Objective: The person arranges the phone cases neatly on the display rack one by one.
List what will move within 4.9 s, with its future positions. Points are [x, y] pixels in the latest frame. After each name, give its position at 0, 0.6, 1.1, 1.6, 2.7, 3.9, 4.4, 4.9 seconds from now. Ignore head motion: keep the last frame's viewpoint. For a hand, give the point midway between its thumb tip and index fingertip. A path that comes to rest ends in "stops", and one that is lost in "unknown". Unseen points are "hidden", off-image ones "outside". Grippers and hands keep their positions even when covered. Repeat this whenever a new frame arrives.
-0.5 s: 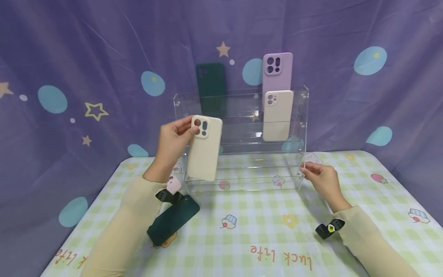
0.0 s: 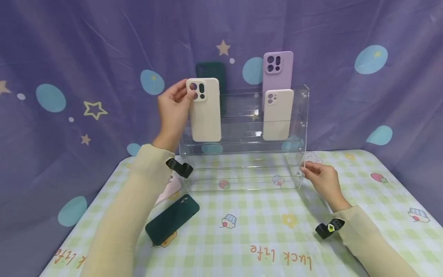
cream phone case with large camera cutout: [205, 109] [203, 90] [211, 103] [212, 114] [213, 117] stops
left hand: [187, 85] [182, 68] [191, 83] [195, 93] [195, 98] [198, 102] [195, 104] [183, 150]

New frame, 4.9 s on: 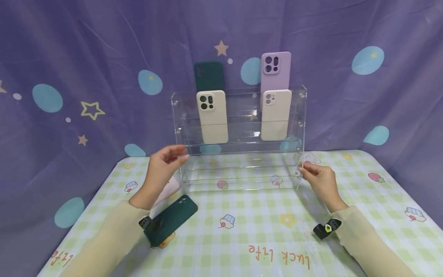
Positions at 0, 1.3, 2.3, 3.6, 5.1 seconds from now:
dark green phone case: [172, 220] [173, 221] [172, 225] [201, 207] [274, 123]
left hand: [182, 151] [179, 198] [182, 201] [204, 179] [255, 105]

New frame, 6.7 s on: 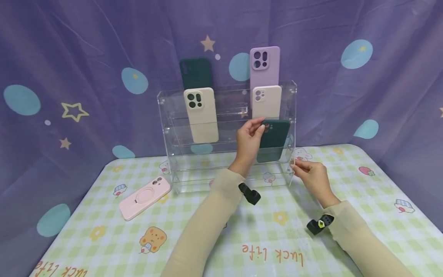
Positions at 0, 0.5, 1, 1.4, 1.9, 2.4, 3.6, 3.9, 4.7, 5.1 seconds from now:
pink phone case with ring stand: [145, 198] [145, 198] [145, 198] [145, 198] [145, 198] [145, 198] [145, 198] [144, 203] [142, 204] [132, 209]
left hand: [260, 122] [256, 127] [255, 126] [252, 128] [245, 136] [186, 160] [152, 179] [154, 182] [151, 177] [146, 176]

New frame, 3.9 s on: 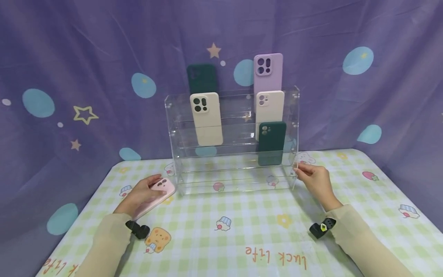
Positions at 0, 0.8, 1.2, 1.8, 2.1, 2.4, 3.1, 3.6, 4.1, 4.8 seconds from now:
pink phone case with ring stand: [154, 199] [153, 199] [147, 201] [130, 174] [156, 145] [177, 134] [201, 131] [208, 138] [211, 144] [211, 148]
left hand: [159, 183] [156, 178] [152, 177] [138, 144] [148, 119] [162, 112] [182, 118] [190, 123] [193, 130] [194, 134]

